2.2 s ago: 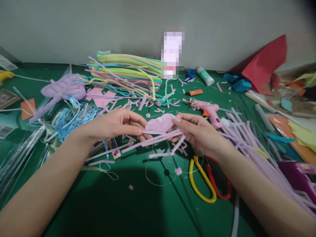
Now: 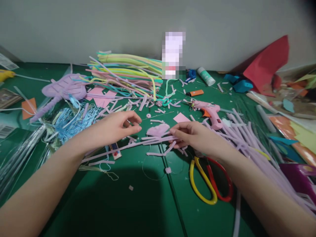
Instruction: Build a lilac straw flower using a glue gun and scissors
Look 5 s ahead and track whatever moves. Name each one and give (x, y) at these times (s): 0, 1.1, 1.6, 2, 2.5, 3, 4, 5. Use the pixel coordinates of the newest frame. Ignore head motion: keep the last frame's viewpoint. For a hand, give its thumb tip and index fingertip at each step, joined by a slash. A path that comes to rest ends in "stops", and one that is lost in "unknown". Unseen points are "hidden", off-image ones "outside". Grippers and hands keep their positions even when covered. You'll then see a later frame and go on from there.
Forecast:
scissors with yellow and red handles: (206, 171) (206, 171) (203, 166) (202, 177) (157, 188) (153, 177) (214, 173) (223, 171)
long lilac pipe cleaner: (126, 147) (137, 153) (125, 167) (125, 167) (125, 167) (125, 167) (124, 154) (186, 145)
left hand: (145, 131)/(142, 127) (144, 152)/(133, 158) (136, 142)/(134, 145) (136, 139)/(135, 143) (133, 140)/(134, 144) (135, 143)/(137, 147) (125, 152)/(120, 157) (150, 146)/(150, 146)
right hand: (166, 132)/(170, 137) (179, 152)/(180, 152) (203, 166)/(201, 147) (210, 200)/(192, 177) (154, 177)/(158, 196) (144, 165)/(148, 184) (211, 167)/(217, 159) (231, 146)/(230, 156)

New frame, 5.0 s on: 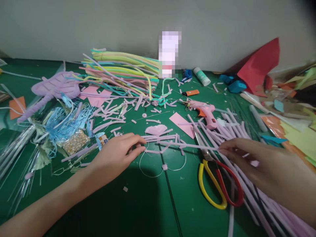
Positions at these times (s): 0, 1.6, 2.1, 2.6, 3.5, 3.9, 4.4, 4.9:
lilac pipe-cleaner flower piece on wire frame: (158, 140) (158, 140) (155, 139) (154, 140) (154, 141) stops
long lilac pipe cleaner: (180, 145) (174, 140) (170, 142) (162, 143) (161, 141) (162, 151) (161, 144) (158, 142)
left hand: (145, 146)/(145, 147) (152, 145)/(150, 146) (143, 145)/(145, 150) unknown
right hand: (224, 146)/(223, 155) (203, 137)/(199, 138) (197, 141)/(194, 143) (188, 144)/(183, 145) (167, 141)/(165, 142) (173, 160)/(168, 156) (169, 146)/(162, 145) (166, 140)/(161, 141)

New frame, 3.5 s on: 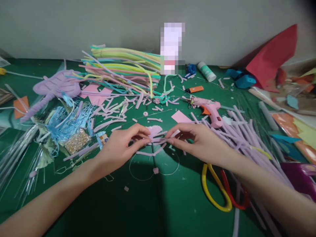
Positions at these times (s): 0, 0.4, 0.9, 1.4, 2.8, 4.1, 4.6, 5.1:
long lilac pipe cleaner: (162, 141) (163, 151) (162, 144) (159, 142) (162, 152) (160, 153) (162, 153) (163, 150)
left hand: (150, 139)/(149, 137) (144, 150)/(145, 144) (144, 140)/(145, 131) (153, 139)/(155, 128) (149, 139)/(149, 133) (140, 151)/(145, 155) (139, 155)/(145, 160) (150, 150)/(155, 151)
right hand: (168, 141)/(167, 142) (175, 161)/(169, 156) (170, 146)/(163, 145) (167, 140)/(162, 141) (163, 139)/(159, 135) (168, 157)/(165, 157) (167, 161)/(166, 162) (165, 151)/(159, 151)

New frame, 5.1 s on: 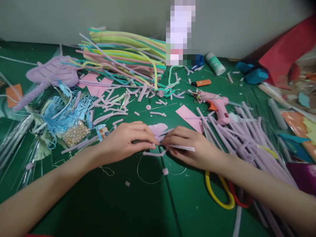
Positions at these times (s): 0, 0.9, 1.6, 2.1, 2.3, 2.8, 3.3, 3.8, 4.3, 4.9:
lilac pipe-cleaner flower piece on wire frame: (159, 140) (161, 138) (160, 136) (160, 135) (159, 134) (158, 135) (159, 134) stops
long lilac pipe cleaner: (166, 145) (166, 136) (158, 133) (160, 144) (159, 142) (163, 141) (163, 141) (164, 141) (164, 143) (165, 132)
left hand: (153, 145)/(158, 147) (165, 136)/(166, 136) (162, 136)/(159, 137) (153, 143)/(152, 152) (154, 146)/(156, 151) (156, 143)/(152, 135) (153, 138)/(154, 140) (154, 131)/(152, 133) (148, 147)/(153, 149) (146, 137)/(155, 136)
right hand: (169, 146)/(162, 147) (165, 138)/(165, 142) (168, 137)/(166, 138) (166, 147)/(164, 143) (167, 143)/(163, 137) (165, 134)/(163, 134) (166, 135)/(164, 136) (162, 132)/(159, 125) (173, 148)/(165, 149) (168, 133)/(166, 135)

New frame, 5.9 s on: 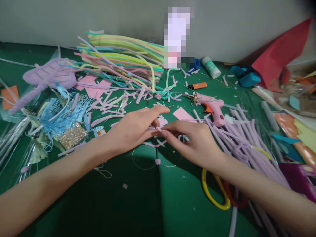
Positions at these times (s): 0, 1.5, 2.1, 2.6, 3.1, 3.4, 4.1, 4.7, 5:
long lilac pipe cleaner: (159, 130) (162, 131) (159, 134) (158, 137) (152, 141) (159, 141) stops
left hand: (159, 130)/(168, 115) (159, 132)/(155, 137) (149, 134)/(150, 136) (143, 136)/(142, 139) (115, 141)/(116, 141) (150, 142)/(150, 143) (160, 140)/(161, 124) (157, 133)/(158, 120) (158, 136)/(152, 127)
right hand: (165, 133)/(161, 135) (171, 135)/(168, 140) (173, 132)/(171, 135) (178, 136)/(176, 141) (180, 142)/(178, 140) (181, 143)/(178, 142) (166, 141)/(163, 127) (167, 137)/(163, 126) (169, 130)/(167, 124)

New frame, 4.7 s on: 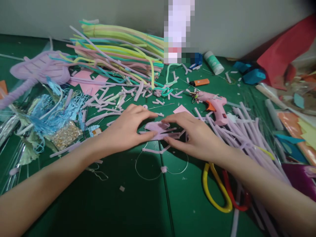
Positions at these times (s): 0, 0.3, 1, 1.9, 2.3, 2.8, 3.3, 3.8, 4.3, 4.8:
lilac pipe-cleaner flower piece on wire frame: (159, 138) (159, 137) (157, 147) (167, 134) (168, 132) (160, 137) (159, 136) (158, 140) stops
long lilac pipe cleaner: (159, 138) (158, 139) (158, 148) (163, 136) (162, 133) (158, 139) (154, 139) (153, 142) stops
left hand: (156, 132)/(157, 119) (157, 135)/(150, 126) (157, 151)/(157, 123) (147, 132)/(146, 124) (141, 123)/(141, 116) (153, 132)/(154, 134) (154, 132)/(157, 130) (150, 127)/(154, 116) (151, 126)/(154, 117) (116, 101)/(153, 118)
right hand: (167, 136)/(163, 125) (168, 129)/(167, 123) (164, 142)/(164, 132) (175, 135)/(173, 132) (177, 134)/(175, 129) (171, 138)/(166, 138) (172, 134)/(168, 133) (175, 134)/(168, 137) (181, 127)/(161, 140) (201, 121)/(164, 134)

